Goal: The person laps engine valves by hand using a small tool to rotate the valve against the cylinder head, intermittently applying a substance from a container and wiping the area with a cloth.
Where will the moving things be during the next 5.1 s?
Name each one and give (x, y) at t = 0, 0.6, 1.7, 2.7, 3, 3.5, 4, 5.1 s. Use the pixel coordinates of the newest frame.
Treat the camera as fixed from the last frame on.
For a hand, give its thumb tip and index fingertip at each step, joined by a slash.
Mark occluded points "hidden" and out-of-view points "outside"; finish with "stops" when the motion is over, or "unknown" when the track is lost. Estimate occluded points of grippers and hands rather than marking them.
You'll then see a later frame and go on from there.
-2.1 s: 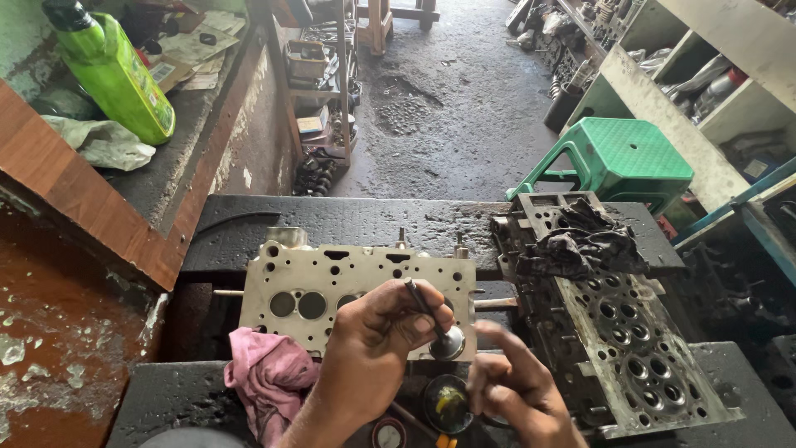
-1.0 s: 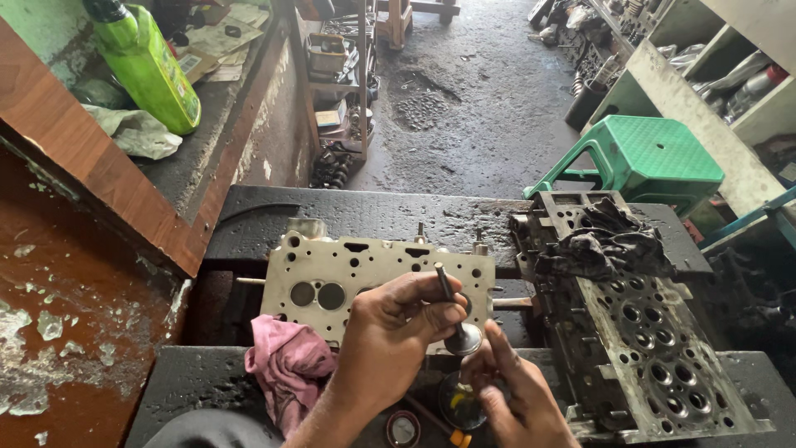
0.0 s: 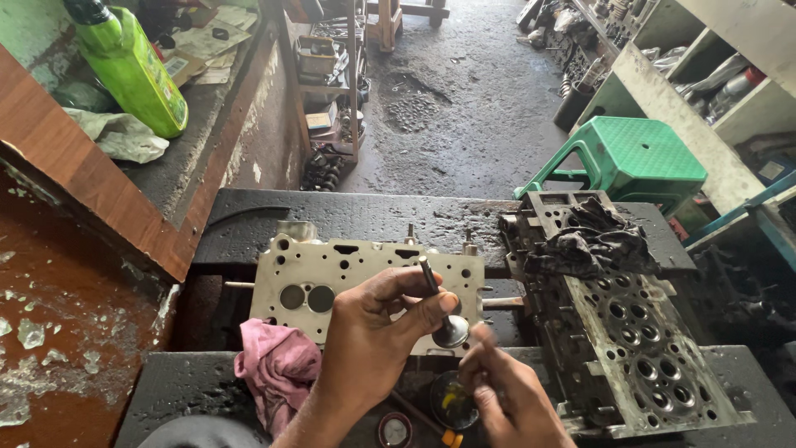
metal engine valve: (444, 317) (439, 319) (338, 251) (365, 265) stops
left hand: (448, 304)/(444, 291) (447, 300)/(436, 297) (338, 223)/(323, 238) (369, 246)/(355, 253) (377, 250)/(364, 256) stops
right hand: (478, 387)/(486, 322) (475, 393)/(456, 339) outside/(400, 394) outside/(404, 394) outside/(407, 387) (435, 441)/(413, 388) (430, 436)/(410, 388) (472, 404)/(451, 357)

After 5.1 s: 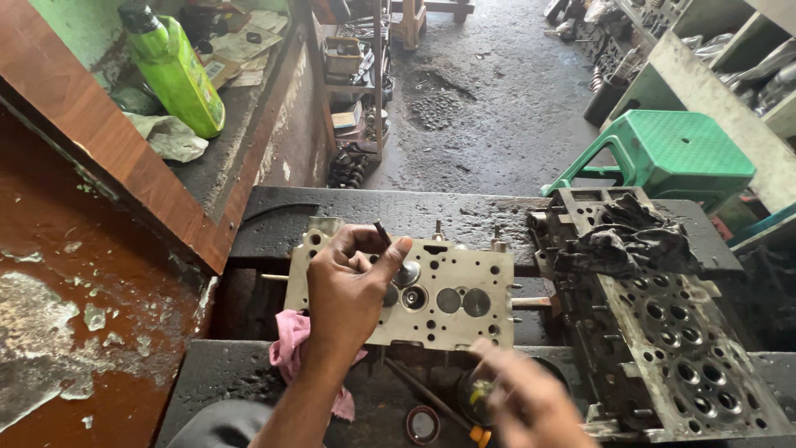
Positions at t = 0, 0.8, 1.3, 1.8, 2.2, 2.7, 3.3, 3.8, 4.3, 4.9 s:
metal engine valve: (398, 260) (354, 232) (318, 232) (342, 262) (347, 267) (380, 284) (416, 312) (454, 308) (467, 310) (464, 306)
left hand: (403, 242)/(390, 249) (359, 211)/(347, 221) (318, 205)/(310, 210) (340, 246)/(335, 244) (349, 252)/(344, 247) (384, 280)/(380, 264) (401, 316)/(416, 301) (423, 339)/(429, 311) (359, 283)/(378, 255) (343, 272)/(355, 244)
right hand: (500, 399)/(477, 352) (606, 252)/(615, 233) (587, 251)/(610, 239) (624, 249)/(635, 244) (511, 314)/(510, 288) (442, 389)/(435, 343) (446, 311)/(451, 274) (465, 319)/(479, 290) (475, 323)/(489, 295) (472, 318)/(486, 289)

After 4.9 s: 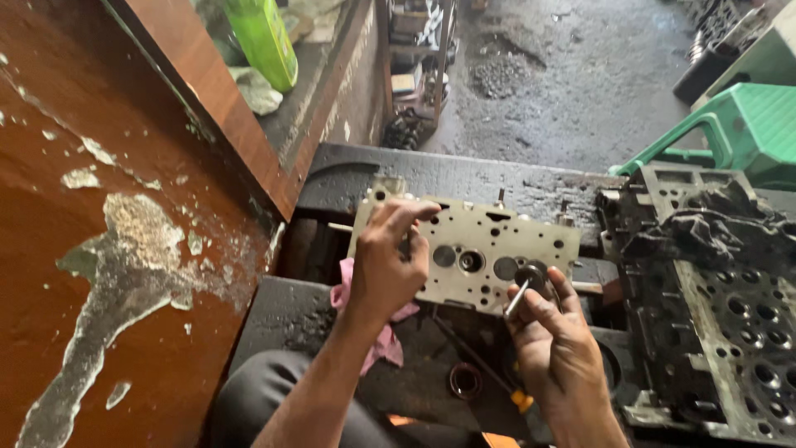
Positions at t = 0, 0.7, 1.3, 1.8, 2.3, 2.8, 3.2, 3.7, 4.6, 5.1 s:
left hand: (415, 235)/(431, 209) (402, 232)/(417, 205) (406, 234)/(419, 209) (404, 238)/(419, 213) (407, 239)/(421, 213) (409, 233)/(423, 207) (410, 235)/(424, 210) (411, 236)/(425, 210) (407, 218)/(407, 193) (401, 218)/(400, 197)

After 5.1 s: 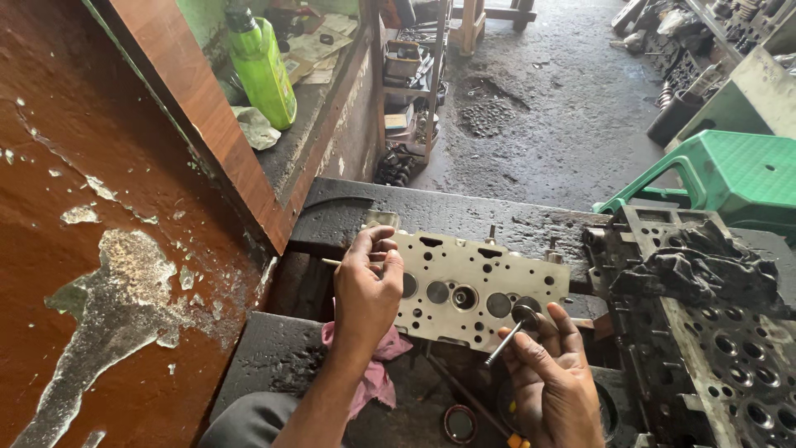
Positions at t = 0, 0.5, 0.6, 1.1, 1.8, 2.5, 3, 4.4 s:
metal engine valve: (517, 327) (512, 321) (518, 309) (502, 302) (474, 306) stops
pink cloth: (376, 366) (376, 366) (376, 366) (376, 366) (376, 366) (376, 366) (376, 366) (383, 328)
left hand: (393, 252)/(392, 231) (391, 251)/(388, 232) (392, 251)/(388, 231) (385, 245)/(383, 229) (383, 244)/(381, 230) (335, 231)/(329, 229) (388, 300)/(354, 274) (382, 260)/(379, 256)
right hand: (525, 340)/(550, 307) (520, 331)/(564, 297) (518, 322)/(570, 288) (490, 311)/(523, 284) (485, 343)/(496, 297) (648, 333)/(675, 299) (658, 341)/(676, 321) (634, 354)/(636, 336)

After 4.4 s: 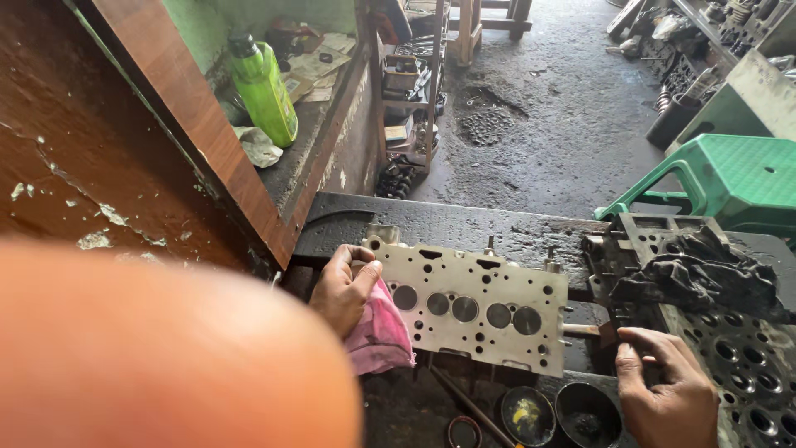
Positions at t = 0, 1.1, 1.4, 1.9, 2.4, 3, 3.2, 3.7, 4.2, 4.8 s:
pink cloth: (376, 330) (375, 331) (374, 332) (377, 346) (385, 358) (382, 355) (379, 339) stops
left hand: (376, 265)/(373, 261) (367, 256)/(365, 256) (375, 259)/(371, 262) (371, 262)/(369, 254) (359, 266)/(357, 258) (360, 264)/(357, 255) (370, 267)/(366, 257) (373, 268)/(369, 258) stops
right hand: (626, 349)/(628, 330) (619, 342)/(618, 327) (613, 345)/(611, 329) (618, 345)/(616, 331) (622, 336)/(620, 324) (620, 338)/(615, 328) (618, 339)/(613, 330) (620, 339)/(616, 333) stops

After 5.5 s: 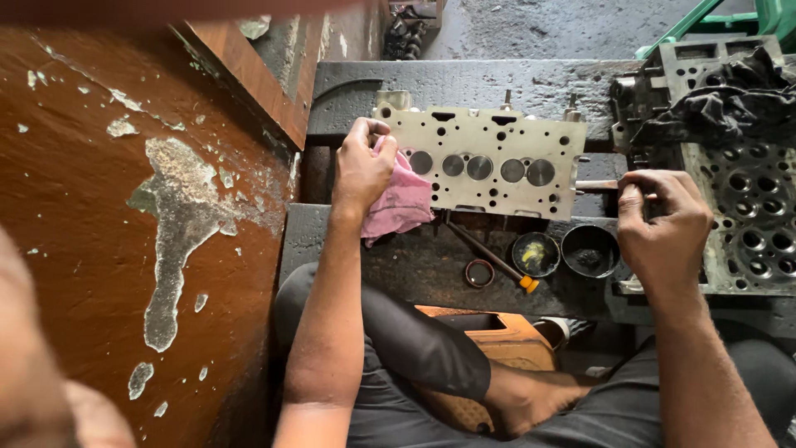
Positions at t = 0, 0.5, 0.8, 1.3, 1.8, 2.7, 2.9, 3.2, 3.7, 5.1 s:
pink cloth: (398, 199) (398, 201) (395, 207) (391, 209) (391, 208) (390, 202) (392, 206) (392, 208) (389, 206) (448, 228)
left hand: (390, 141)/(385, 131) (389, 133)/(378, 130) (392, 151)/(377, 147) (391, 149)/(368, 142) (392, 146)/(367, 139) (390, 144)/(365, 134) (389, 145)/(364, 137) (390, 147)/(366, 139) (390, 146)/(365, 138) (454, 220)/(469, 187)
right hand: (634, 192)/(627, 184) (636, 187)/(632, 182) (636, 195)/(632, 187) (632, 197)/(629, 187) (631, 198)/(630, 186) (631, 194)/(629, 182) (628, 190)/(627, 178) (632, 196)/(630, 184) (628, 197)/(626, 187) (500, 253)/(504, 202)

